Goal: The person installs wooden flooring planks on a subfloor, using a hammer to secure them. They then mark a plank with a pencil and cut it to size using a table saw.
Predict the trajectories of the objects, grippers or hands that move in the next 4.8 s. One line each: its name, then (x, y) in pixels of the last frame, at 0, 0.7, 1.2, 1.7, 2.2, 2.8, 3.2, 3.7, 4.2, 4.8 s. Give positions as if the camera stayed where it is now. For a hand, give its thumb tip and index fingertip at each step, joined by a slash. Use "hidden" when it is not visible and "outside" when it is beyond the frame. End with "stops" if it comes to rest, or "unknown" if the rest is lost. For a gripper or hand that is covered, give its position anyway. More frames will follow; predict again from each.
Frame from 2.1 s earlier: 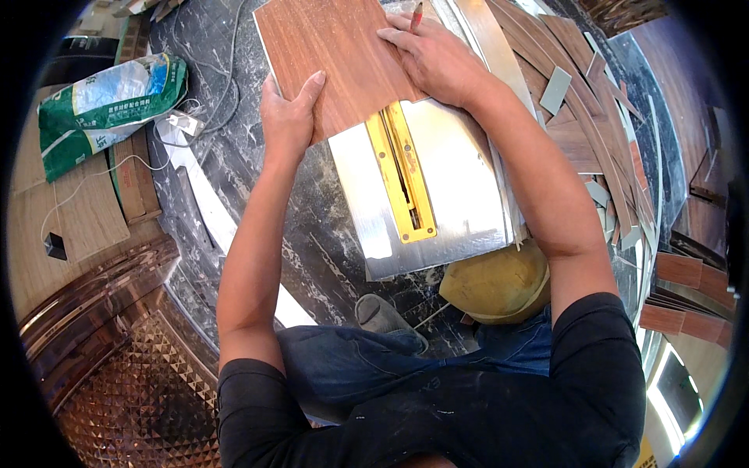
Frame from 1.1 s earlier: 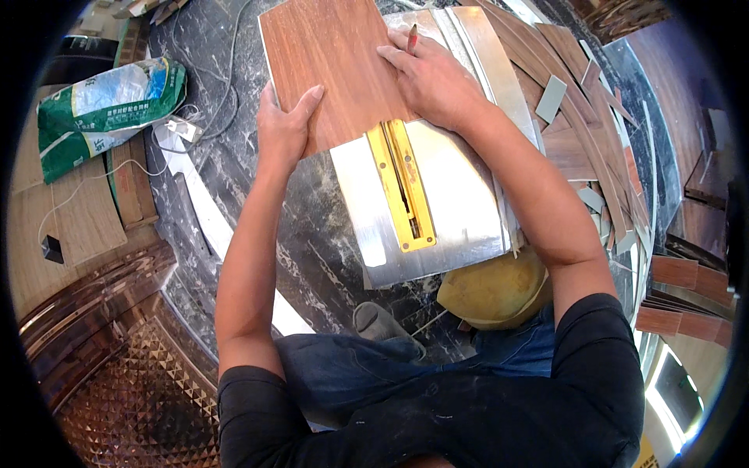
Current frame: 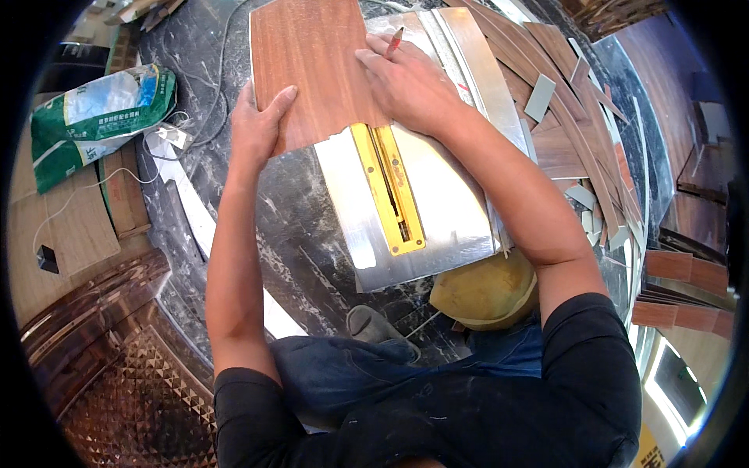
red pencil: (394, 42) (398, 42) (403, 40) (406, 38) (407, 33) (407, 28) (409, 26) (410, 26) (406, 28) (399, 30)
left hand: (293, 87)/(272, 81) (299, 94)/(275, 87) (300, 97)/(278, 91) (306, 94)/(283, 91) (309, 92)/(283, 86) (315, 85)/(288, 83) (317, 85)/(289, 83) (318, 86)/(289, 85) (317, 86)/(290, 82) (311, 89)/(285, 84)
right hand: (377, 75)/(367, 51) (382, 76)/(369, 54) (384, 76)/(371, 53) (387, 72)/(373, 50) (388, 65)/(376, 45) (394, 58)/(379, 40) (393, 57)/(380, 39) (394, 56)/(378, 39) (389, 59)/(377, 40) (389, 74)/(371, 43)

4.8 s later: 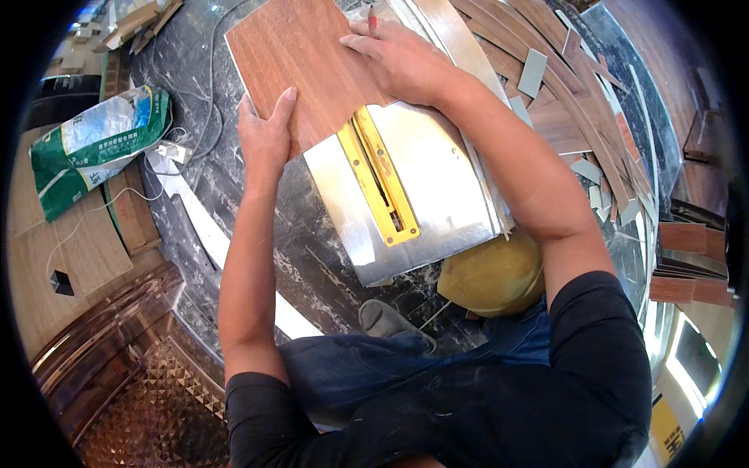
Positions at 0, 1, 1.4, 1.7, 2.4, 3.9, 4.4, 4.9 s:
left hand: (292, 91)/(269, 90) (277, 89)/(254, 82) (276, 85)/(256, 78) (274, 84)/(255, 75) (272, 78)/(250, 66) (277, 83)/(258, 76) (275, 84)/(254, 75) (280, 89)/(258, 85)
right hand: (369, 65)/(346, 37) (348, 70)/(345, 47) (350, 69)/(345, 46) (347, 69)/(344, 45) (342, 72)/(345, 45) (349, 73)/(349, 45) (347, 74)/(345, 46) (353, 74)/(348, 46)

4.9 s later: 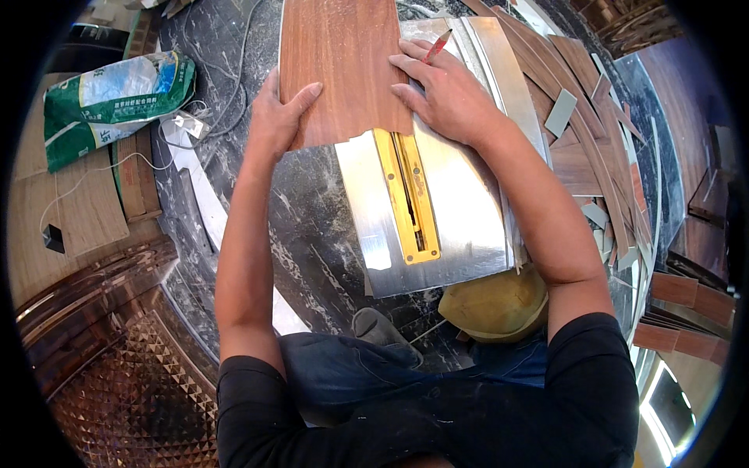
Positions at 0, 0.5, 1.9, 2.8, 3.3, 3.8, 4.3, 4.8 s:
left hand: (322, 84)/(297, 75) (324, 87)/(302, 74) (317, 82)/(295, 70) (313, 76)/(293, 61) (308, 71)/(290, 53) (311, 72)/(292, 53) (314, 76)/(291, 57) (312, 79)/(290, 62)

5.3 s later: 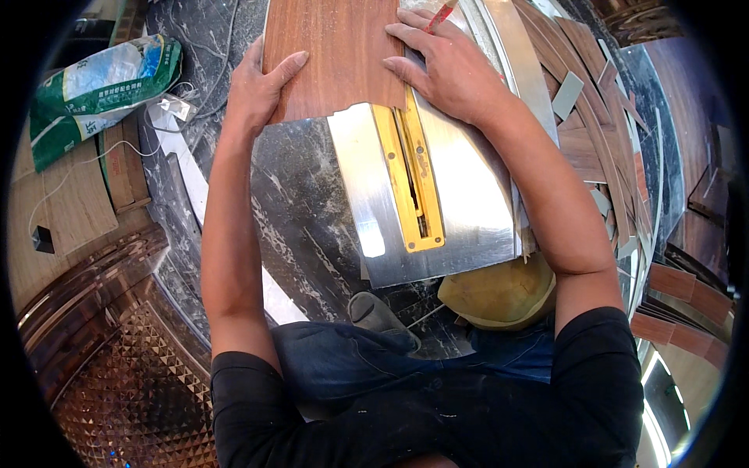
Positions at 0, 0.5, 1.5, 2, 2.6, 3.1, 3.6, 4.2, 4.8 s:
reddish-brown wooden flooring plank: (334, 47) (335, 47) (339, 53) (339, 54) (346, 37) (237, 21) hidden hidden hidden
red pencil: (441, 15) (441, 15) (447, 14) (449, 15) outside hidden hidden hidden hidden
left hand: (307, 54)/(283, 41) (308, 55)/(282, 42) (311, 61)/(285, 46) (316, 64)/(286, 57) (322, 51)/(295, 43) (182, 61)/(178, 62) unknown
right hand: (392, 56)/(397, 26) (392, 62)/(398, 29) (400, 64)/(401, 31) (404, 61)/(403, 26) (415, 36)/(414, 8) outside (621, 299)/(605, 267) unknown

